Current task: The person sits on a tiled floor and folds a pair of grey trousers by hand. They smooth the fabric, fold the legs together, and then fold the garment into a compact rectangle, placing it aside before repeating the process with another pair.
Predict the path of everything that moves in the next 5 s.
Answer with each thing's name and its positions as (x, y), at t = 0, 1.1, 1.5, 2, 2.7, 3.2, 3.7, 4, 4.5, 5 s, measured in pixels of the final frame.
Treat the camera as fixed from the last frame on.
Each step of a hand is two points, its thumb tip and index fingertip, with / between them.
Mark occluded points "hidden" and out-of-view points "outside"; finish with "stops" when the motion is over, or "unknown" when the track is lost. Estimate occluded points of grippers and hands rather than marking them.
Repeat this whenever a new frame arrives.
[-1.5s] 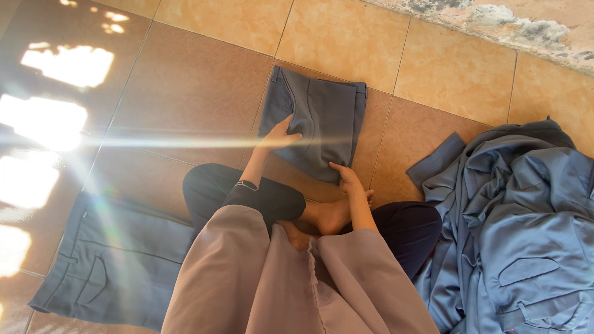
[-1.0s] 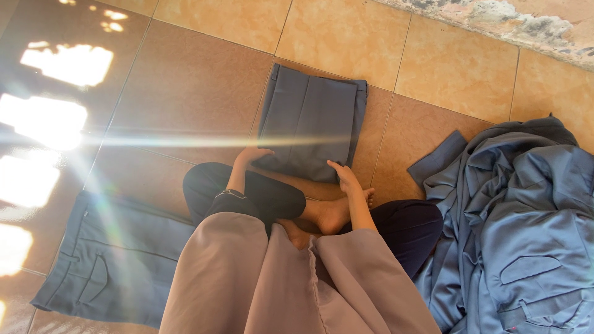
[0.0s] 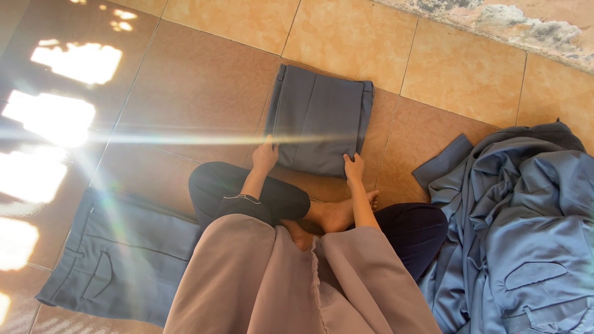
grey trousers: (319, 121) (317, 123) (372, 89) (339, 113) (340, 115) (326, 121) (327, 120) (325, 122) (327, 122) (324, 128)
left hand: (277, 145)/(270, 139) (306, 184)/(312, 147) (359, 160)/(360, 148) (345, 155)/(342, 149) (292, 138)/(282, 135) (282, 155)/(275, 150) (286, 143)/(276, 136) (290, 147)/(277, 145) (291, 142)/(283, 144) (286, 150)/(274, 155)
right hand: (345, 154)/(351, 153) (343, 161)/(354, 143) (344, 123)/(352, 104) (282, 161)/(291, 154) (362, 162)/(376, 158) (352, 164)/(369, 154) (351, 159)/(357, 155) (352, 156)/(366, 159) (352, 156)/(363, 154) (348, 162)/(354, 163)

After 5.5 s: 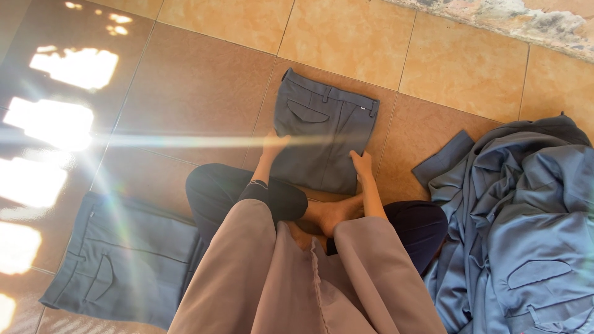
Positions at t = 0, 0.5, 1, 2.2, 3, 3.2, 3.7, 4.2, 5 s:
grey trousers: (324, 133) (326, 146) (323, 155) (166, 216) (132, 255) (138, 244) (141, 258) (135, 255) (132, 253)
left hand: (288, 135)/(278, 131) (296, 129)/(287, 126) (281, 134)/(283, 133) (80, 268)/(99, 271) (102, 305)/(106, 308) (134, 291)/(132, 298) (139, 306)/(137, 309) (135, 299)/(129, 302) (152, 266)/(126, 278)
right hand: (345, 154)/(354, 147) (349, 142)/(360, 148) (366, 147)/(372, 150) (200, 176)/(205, 161) (151, 215)/(165, 194) (181, 208)/(183, 193) (181, 232)/(183, 210) (175, 216)/(176, 204) (161, 254)/(149, 234)

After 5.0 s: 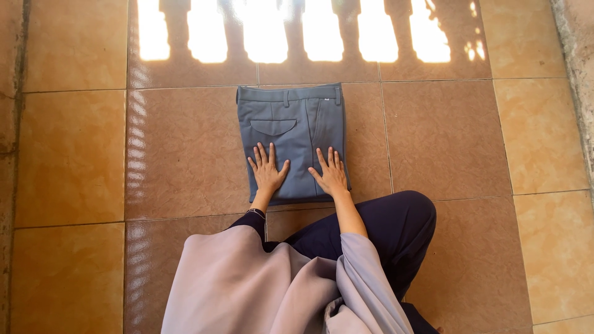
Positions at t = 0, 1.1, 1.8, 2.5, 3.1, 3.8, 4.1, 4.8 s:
left hand: (289, 161)/(271, 143) (314, 151)/(300, 132) (428, 174)/(429, 144) outside/(563, 313) outside outside outside outside
right hand: (308, 168)/(317, 149) (328, 158)/(341, 137) (443, 194)/(474, 185) outside outside outside outside outside

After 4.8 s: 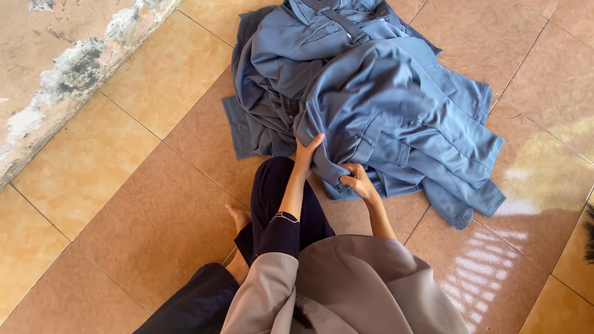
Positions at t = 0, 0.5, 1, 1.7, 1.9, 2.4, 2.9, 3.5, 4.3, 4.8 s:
grey trousers: (367, 107) (354, 116) (354, 112) (331, 126) (324, 130) (340, 123) (309, 112) (196, 120) (143, 207) (148, 214)
left hand: (329, 129)/(301, 125) (294, 123)/(308, 130) (334, 142)/(307, 130) (313, 139)/(309, 128) (317, 139)/(309, 127) (307, 136)/(298, 128) (303, 134)/(276, 126) (190, 161)/(169, 163) (183, 240)/(146, 245) (151, 252)/(166, 240)
right hand: (342, 182)/(344, 183) (344, 130)/(377, 105) (335, 142)/(342, 135) (357, 149)/(370, 96) (349, 150)/(360, 108) (358, 136)/(358, 119) (325, 114)/(329, 110) (236, 138)/(238, 126) (179, 209)/(176, 202) (166, 263)/(160, 222)

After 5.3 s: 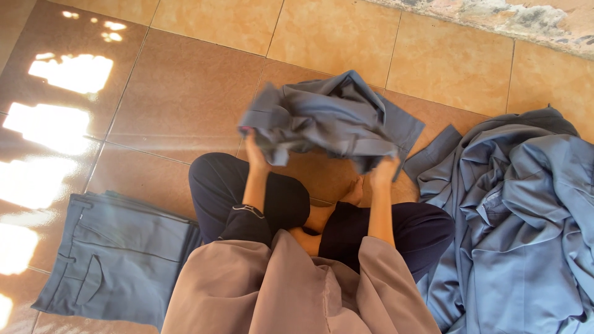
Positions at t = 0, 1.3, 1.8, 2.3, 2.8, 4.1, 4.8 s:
grey trousers: (329, 122) (337, 139) (330, 130) (335, 131) (335, 130) (323, 107) (308, 105)
left hand: (252, 122)/(262, 123) (217, 119)/(220, 112) (267, 121)/(248, 109) (285, 137)/(270, 128) (269, 114)/(265, 110) (275, 95)/(247, 80) (252, 93)/(226, 79)
right hand: (380, 156)/(386, 148) (459, 133)/(457, 133) (380, 135)/(391, 131) (349, 141)/(372, 137) (374, 138)/(384, 127) (322, 139)/(334, 130) (311, 156)/(325, 150)

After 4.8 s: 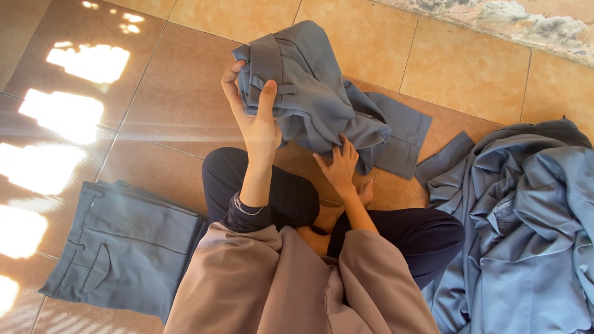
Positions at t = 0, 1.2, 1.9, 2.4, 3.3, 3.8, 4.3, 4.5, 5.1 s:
grey trousers: (320, 100) (337, 116) (341, 114) (300, 105) (290, 104) (316, 117) (315, 71) (311, 103) (307, 102)
left hand: (269, 82)/(245, 67) (304, 142)/(303, 136) (304, 125)/(303, 127) (287, 71)/(286, 75) (215, 50)/(216, 54) (233, 59)/(223, 65) (215, 79)/(194, 72) (229, 119)/(214, 115) (294, 143)/(297, 126)
right hand: (319, 153)/(333, 148) (377, 156)/(377, 154) (381, 150)/(382, 148) (383, 156)/(391, 149) (433, 146)/(438, 143) (451, 145)/(450, 140) (440, 147)/(447, 130) (388, 163)/(387, 156) (381, 165)/(381, 157)

